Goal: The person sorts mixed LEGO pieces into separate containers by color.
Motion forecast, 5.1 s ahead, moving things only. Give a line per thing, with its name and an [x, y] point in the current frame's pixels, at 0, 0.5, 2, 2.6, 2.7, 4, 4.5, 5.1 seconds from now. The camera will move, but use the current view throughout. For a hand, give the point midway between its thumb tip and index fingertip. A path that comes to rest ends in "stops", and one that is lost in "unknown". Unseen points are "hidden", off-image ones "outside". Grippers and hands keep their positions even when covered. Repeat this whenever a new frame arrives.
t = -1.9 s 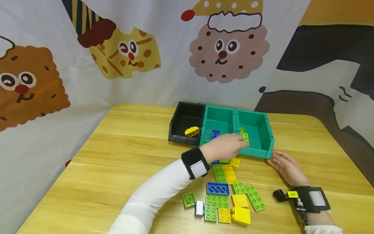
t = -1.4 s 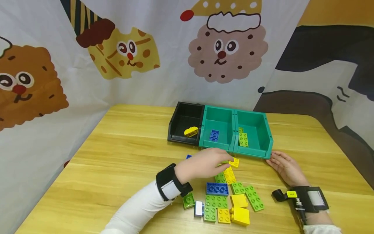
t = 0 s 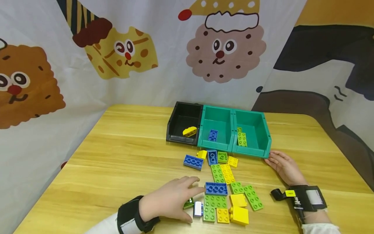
small square green brick: [188, 203] hidden [189, 195] [189, 185] [189, 183] [236, 136] [254, 136] [255, 143]
left hand: [202, 209] [199, 212] [194, 198] [194, 187] [194, 185] [243, 135] [259, 136] [259, 142]

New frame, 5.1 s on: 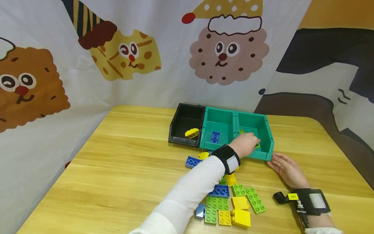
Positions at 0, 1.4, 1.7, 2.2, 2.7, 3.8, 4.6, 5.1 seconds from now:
long dark blue brick: [193, 162] [193, 162] [193, 162] [193, 162] [193, 162] [198, 166] [198, 166] [203, 155]
left hand: [261, 145] [254, 166] [234, 162] [212, 154] [199, 153] [199, 166] [200, 166] [205, 155]

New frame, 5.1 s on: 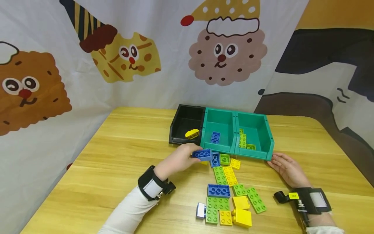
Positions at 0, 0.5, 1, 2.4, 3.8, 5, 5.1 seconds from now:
long dark blue brick: [202, 155] [215, 137] [219, 135] [226, 139] stops
left hand: [205, 155] [216, 139] [220, 138] [231, 141] [208, 182] [210, 214] [209, 215]

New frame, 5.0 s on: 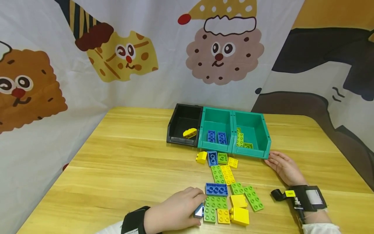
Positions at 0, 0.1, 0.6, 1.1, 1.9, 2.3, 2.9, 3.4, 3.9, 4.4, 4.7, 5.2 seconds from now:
small light blue brick: [199, 211] [199, 211] [199, 212] [198, 211] [199, 212] [198, 209] [198, 204] [203, 190] [208, 152] [209, 133] [209, 128] hidden
left hand: [208, 213] [207, 214] [206, 216] [205, 215] [205, 215] [205, 211] [205, 206] [208, 193] [212, 154] [213, 134] [213, 128] [212, 133]

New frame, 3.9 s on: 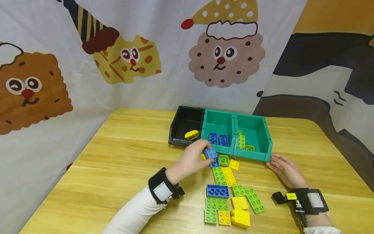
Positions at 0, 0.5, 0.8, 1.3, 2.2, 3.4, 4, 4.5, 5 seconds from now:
small light blue brick: [210, 153] [211, 135] [210, 130] hidden hidden hidden [207, 137] stops
left hand: [214, 156] [215, 136] [214, 130] [214, 135] [217, 137] [216, 145] [212, 151] [219, 163] [224, 182]

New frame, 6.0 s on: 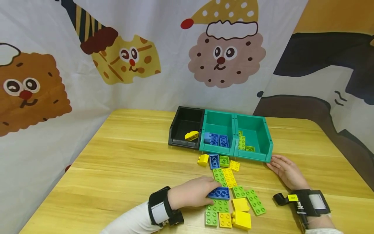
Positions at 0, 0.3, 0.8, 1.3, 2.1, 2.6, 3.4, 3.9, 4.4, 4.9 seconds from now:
long dark blue brick: [219, 193] [219, 193] [220, 194] [220, 194] [216, 176] [209, 158] [211, 129] [219, 130] [220, 136] [222, 137]
left hand: [221, 197] [221, 197] [221, 194] [222, 194] [218, 177] [210, 159] [213, 131] [220, 131] [221, 136] [222, 137]

